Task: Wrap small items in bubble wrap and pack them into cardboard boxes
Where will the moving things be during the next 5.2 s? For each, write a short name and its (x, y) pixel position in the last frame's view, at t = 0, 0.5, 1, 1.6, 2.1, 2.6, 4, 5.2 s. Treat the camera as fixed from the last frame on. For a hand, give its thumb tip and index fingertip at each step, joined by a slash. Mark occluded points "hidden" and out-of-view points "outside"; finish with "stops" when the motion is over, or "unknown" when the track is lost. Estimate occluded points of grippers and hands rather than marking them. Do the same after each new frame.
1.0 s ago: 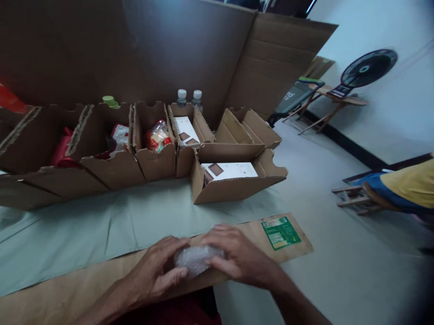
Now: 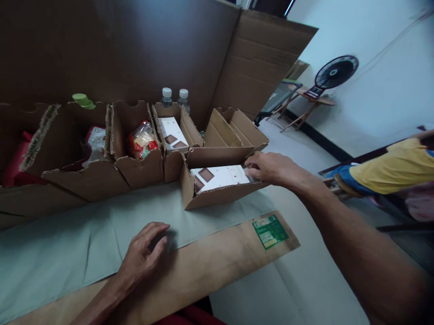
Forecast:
cardboard box holding a white carton: (224, 182) (228, 182) (142, 232) (95, 234) (131, 232) (238, 218) (204, 152) (204, 152)
cardboard box holding a white carton: (176, 139) (176, 139) (176, 139) (176, 139) (176, 139) (176, 139) (176, 139) (234, 252)
left hand: (166, 235)/(172, 229) (202, 215)/(188, 179) unknown
right hand: (253, 170)/(249, 172) (253, 192)/(252, 177) (186, 237)/(189, 229) (147, 250)/(148, 233) (189, 255)/(189, 183) (242, 241)/(278, 213) (205, 173)/(224, 160) (277, 268)/(290, 231)

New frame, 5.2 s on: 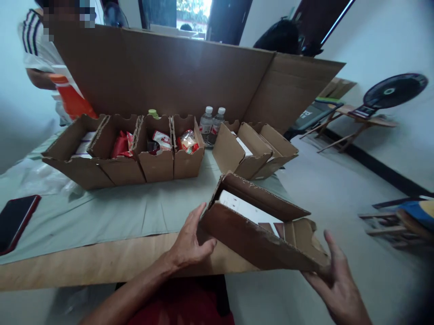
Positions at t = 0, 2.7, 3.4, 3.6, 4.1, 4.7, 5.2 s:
cardboard box holding a white carton: (261, 230) (182, 177) stops
bubble wrap piece: hidden hidden (15, 170) (56, 209) (132, 255) (158, 238) (165, 234)
left hand: (209, 237)/(203, 202) (14, 234)/(30, 218) outside/(5, 181) (33, 220)/(54, 216) (99, 280)/(120, 236) (142, 244)/(142, 245) (135, 244)/(133, 241)

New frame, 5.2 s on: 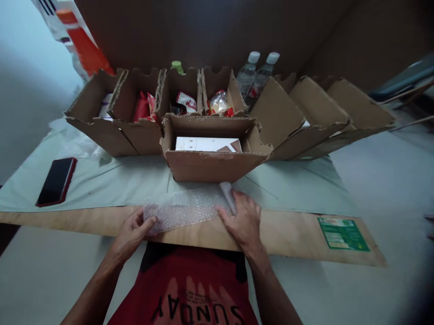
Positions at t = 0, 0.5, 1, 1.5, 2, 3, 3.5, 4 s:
bubble wrap piece: (190, 209) (211, 201) (204, 200) (208, 201) (203, 201) (204, 205) (161, 218) (153, 193)
left hand: (162, 216)/(160, 211) (158, 199)/(158, 190) (166, 196)/(167, 187) (183, 179)/(172, 155) (170, 202)/(176, 190) (149, 199)/(150, 199) (153, 163)/(158, 156) (136, 237)/(135, 206)
right hand: (220, 202)/(228, 191) (247, 205)/(271, 190) (248, 208)/(242, 201) (215, 143)/(223, 139) (229, 206)/(219, 203) (244, 211)/(245, 207) (172, 262)/(164, 258) (167, 221)/(163, 211)

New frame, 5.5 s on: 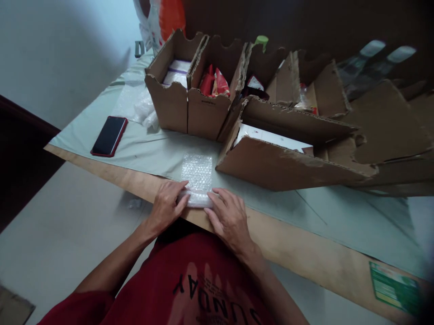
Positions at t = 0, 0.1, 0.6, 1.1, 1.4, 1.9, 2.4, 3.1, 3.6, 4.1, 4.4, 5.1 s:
cardboard box holding a white carton: (285, 150) (285, 150) (285, 150) (285, 150) (285, 150) (285, 150) (285, 150) (285, 150) (298, 160) outside (304, 150) (407, 210)
bubble wrap piece: (197, 181) (197, 181) (198, 185) (196, 197) (199, 207) (228, 219) (349, 162) (321, 166) stops
left hand: (186, 193)/(190, 183) (186, 190)/(190, 182) (189, 185)/(191, 176) (187, 208)/(189, 191) (199, 209)/(194, 197) (224, 218)/(215, 210) (216, 187)/(215, 186) (216, 183)/(218, 175) (250, 189)/(236, 153) unknown
right hand: (208, 207)/(204, 194) (205, 208)/(200, 196) (204, 205)/(201, 190) (210, 206)/(203, 197) (214, 214)/(216, 192) (247, 229)/(244, 206) (387, 149)/(376, 144) (400, 159)/(384, 150) (311, 203)/(318, 190) (423, 243)/outside (309, 210)/(324, 185) (348, 259)/(391, 256)

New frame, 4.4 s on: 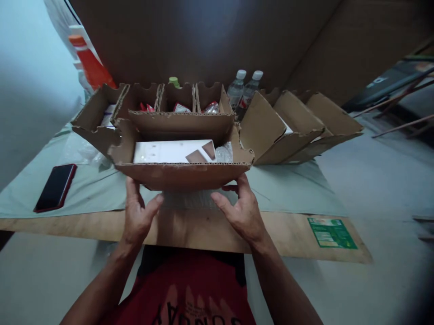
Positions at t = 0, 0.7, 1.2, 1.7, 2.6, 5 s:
cardboard box holding a white carton: (183, 157) (271, 175) (265, 158) (246, 115) stops
left hand: (163, 197)/(144, 170) (243, 196)/(231, 171) (246, 193)/(236, 170) (235, 188)/(228, 169) (234, 188)/(226, 168) (108, 215)/(114, 215)
right hand: (215, 196)/(225, 173) (274, 221)/(298, 207) (263, 196)/(271, 191) (249, 167)/(251, 164) (234, 153)/(232, 142) (218, 222)/(218, 206)

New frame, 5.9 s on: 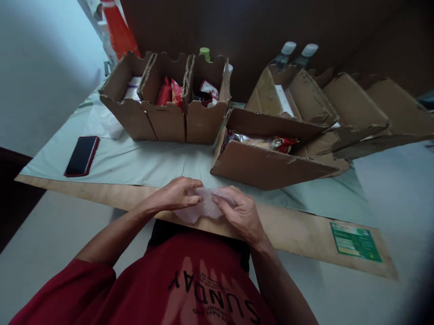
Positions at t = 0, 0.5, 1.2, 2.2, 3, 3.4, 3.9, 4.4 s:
bubble wrap piece: (203, 205) (228, 200) (230, 200) (196, 188) (192, 181) (191, 189) (190, 193) (188, 188)
left hand: (201, 199)/(197, 198) (190, 183)/(192, 178) (205, 200)/(211, 200) (190, 158)/(195, 149) (181, 193)/(184, 180) (181, 201)/(187, 190) (180, 202)/(185, 191) (172, 196)/(168, 185)
right hand: (216, 197)/(210, 195) (253, 196)/(251, 195) (253, 208)/(250, 202) (230, 222)/(224, 218) (209, 200)/(204, 193) (202, 199)/(195, 197) (199, 202)/(194, 197) (198, 196)/(191, 192)

